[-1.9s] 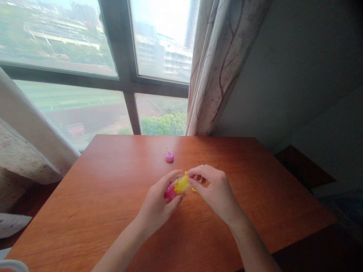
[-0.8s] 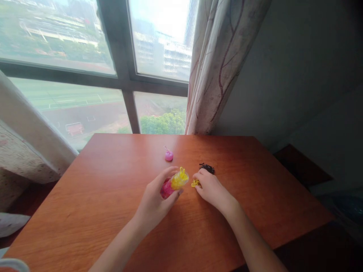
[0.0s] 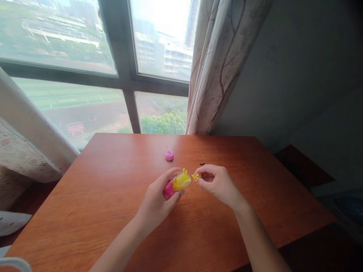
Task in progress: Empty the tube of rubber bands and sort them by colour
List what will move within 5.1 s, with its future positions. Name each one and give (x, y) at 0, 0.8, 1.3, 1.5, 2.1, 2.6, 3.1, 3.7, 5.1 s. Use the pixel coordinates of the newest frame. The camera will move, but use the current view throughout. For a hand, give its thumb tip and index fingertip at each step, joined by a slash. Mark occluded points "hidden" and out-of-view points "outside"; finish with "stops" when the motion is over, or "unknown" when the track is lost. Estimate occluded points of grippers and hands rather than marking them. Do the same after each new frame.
clear tube of coloured rubber bands: (176, 184) (176, 186) (177, 186) (178, 187) (180, 189) (182, 190) (184, 194) (179, 191) (180, 184)
bunch of yellow rubber bands: (196, 177) (186, 179) hidden hidden hidden hidden hidden hidden hidden
left hand: (180, 190)/(181, 171) (180, 192)/(181, 171) (181, 192)/(181, 171) (180, 192)/(181, 171) (181, 193)/(183, 175) (182, 195)/(187, 179) (183, 199)/(193, 184) (183, 196)/(187, 178) (180, 189)/(183, 178)
right hand: (199, 179)/(194, 178) (189, 178)/(185, 179) (191, 181)/(185, 190) (194, 185)/(186, 192) (194, 183)/(186, 188) (196, 186)/(196, 183) (192, 190)/(189, 190) (192, 187)/(185, 178) (204, 162)/(199, 164)

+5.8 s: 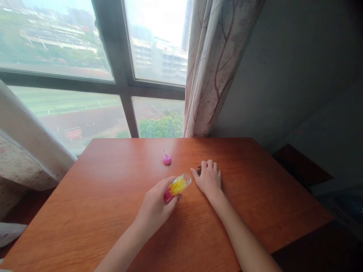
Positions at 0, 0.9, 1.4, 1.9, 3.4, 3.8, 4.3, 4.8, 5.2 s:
clear tube of coloured rubber bands: (177, 187) (179, 190) (181, 193) (182, 195) (181, 195) (180, 195) stops
bunch of black rubber bands: (200, 171) (208, 162) (213, 170) (205, 173) (204, 176) (202, 177) (201, 177) (200, 176) (197, 178)
left hand: (177, 194)/(179, 181) (179, 196)/(182, 184) (181, 199)/(185, 188) (180, 202)/(186, 190) (182, 200)/(185, 188) (180, 201)/(184, 189) stops
right hand: (194, 169)/(202, 166) (202, 158)/(205, 166) (213, 155)/(215, 163) (207, 159)/(208, 166) (206, 161)/(206, 169) (205, 162)/(205, 169) (205, 160)/(205, 167) (205, 158)/(202, 167) (199, 159)/(194, 164)

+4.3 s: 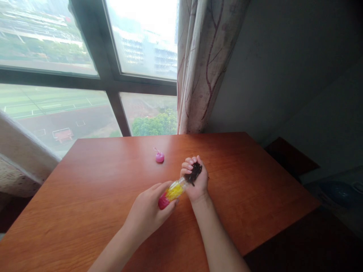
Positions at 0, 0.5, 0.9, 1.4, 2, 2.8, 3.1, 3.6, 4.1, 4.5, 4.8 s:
bunch of black rubber bands: (193, 174) (192, 173) (188, 175) (185, 184) (187, 174) (185, 176) (183, 177) (183, 173) (185, 173) (184, 177) (181, 180)
left hand: (173, 199)/(176, 188) (172, 200)/(177, 187) (172, 201)/(176, 189) (169, 206)/(177, 193) (172, 199)/(175, 196) (171, 202)/(178, 192) (172, 200)/(176, 194) (173, 195)/(174, 192) (174, 195)/(173, 198) (173, 196)/(174, 194) (173, 196)/(175, 189)
right hand: (197, 157)/(197, 164) (197, 155)/(194, 164) (190, 156)/(186, 162) (187, 158)/(184, 168) (193, 156)/(188, 164) (186, 157)/(183, 165) (187, 158)/(183, 168) (188, 159)/(184, 164) (190, 159)/(185, 163) (184, 170)/(186, 162) (181, 172)/(185, 167)

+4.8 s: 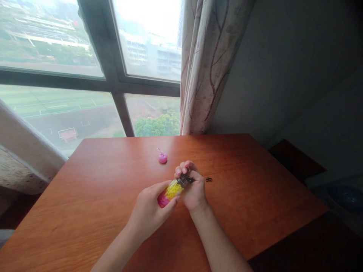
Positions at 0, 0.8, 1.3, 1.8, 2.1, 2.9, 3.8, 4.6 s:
clear tube of coloured rubber bands: (171, 193) (171, 193) (170, 194) (172, 196) (172, 194) (169, 190) (167, 186) (167, 191)
bunch of black rubber bands: (185, 181) (183, 183) (187, 182) (185, 186) (184, 183) (181, 181) (178, 176) (177, 182)
left hand: (176, 197)/(178, 190) (173, 198)/(177, 186) (173, 199)/(177, 188) (172, 202)/(174, 200) (173, 200)/(178, 189) (173, 195)/(174, 182) (171, 192)/(170, 174) (173, 194)/(175, 179)
right hand: (185, 173)/(188, 168) (182, 177)/(187, 174) (189, 169)/(185, 174) (187, 164)/(171, 167) (184, 165)/(171, 161) (181, 167)/(176, 164) (185, 169)/(171, 164) (184, 180)/(180, 166)

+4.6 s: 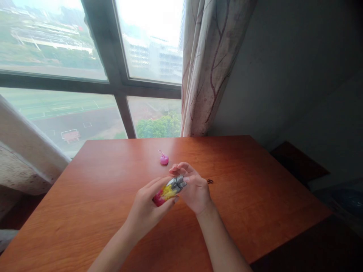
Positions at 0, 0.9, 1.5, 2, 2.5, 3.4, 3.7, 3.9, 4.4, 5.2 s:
clear tube of coloured rubber bands: (168, 192) (167, 188) (171, 191) (171, 193) (170, 191) (167, 188) (169, 190) (168, 189) (166, 189) (165, 205)
pink cap with loop: (163, 160) (163, 160) (163, 160) (163, 160) (163, 160) (164, 161) (175, 162) (180, 166) (179, 173) (180, 175)
loose black rubber band: (210, 181) (209, 181) (195, 179) (186, 184) hidden hidden hidden hidden hidden hidden
left hand: (174, 196)/(176, 181) (173, 191)/(173, 180) (175, 196)/(178, 184) (175, 197)/(178, 183) (175, 196)/(178, 182) (174, 193)/(175, 180) (175, 195)/(177, 181) (173, 193)/(175, 179) (175, 192)/(175, 179) (171, 189)/(180, 195)
right hand: (185, 182)/(182, 168) (210, 181)/(207, 179) (194, 181)/(193, 178) (189, 185)/(183, 184) (195, 183)/(183, 181) (158, 165)/(160, 153) (179, 155)/(174, 155) (186, 161)/(181, 158) (181, 176)/(181, 161) (186, 177)/(179, 164)

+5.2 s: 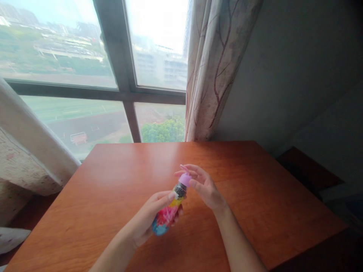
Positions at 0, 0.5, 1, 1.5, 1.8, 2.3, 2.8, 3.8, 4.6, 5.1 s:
clear tube of coloured rubber bands: (170, 209) (169, 208) (176, 199) (170, 191) (162, 187) (169, 191) (172, 194) (174, 196) (177, 197) (177, 201)
pink cap with loop: (185, 180) (184, 178) (188, 186) (189, 212) (186, 254) (193, 220) (233, 198) (204, 192) (212, 184) (195, 191)
bunch of black rubber bands: (180, 191) (180, 189) (182, 192) (177, 183) (168, 178) (175, 182) (179, 185) (182, 191) (186, 191) (185, 196)
loose black rubber band: hidden hidden hidden hidden (218, 186) (218, 186) (224, 190) (184, 191) hidden hidden
left hand: (176, 193)/(185, 200) (178, 193)/(181, 203) (183, 203)/(184, 197) (179, 192)/(179, 191) (171, 186)/(169, 187) (176, 192)/(176, 192) (179, 196)/(179, 194) (180, 203)/(182, 189) (184, 205)/(185, 191) (185, 208)/(187, 194)
right hand: (191, 182)/(184, 168) (189, 181)/(184, 167) (187, 176)/(179, 167) (182, 175)/(178, 170) (183, 233)/(180, 213) (195, 227)/(183, 212) (228, 194)/(226, 185) (192, 193)/(191, 192) (221, 180)/(210, 177) (197, 199)/(192, 185)

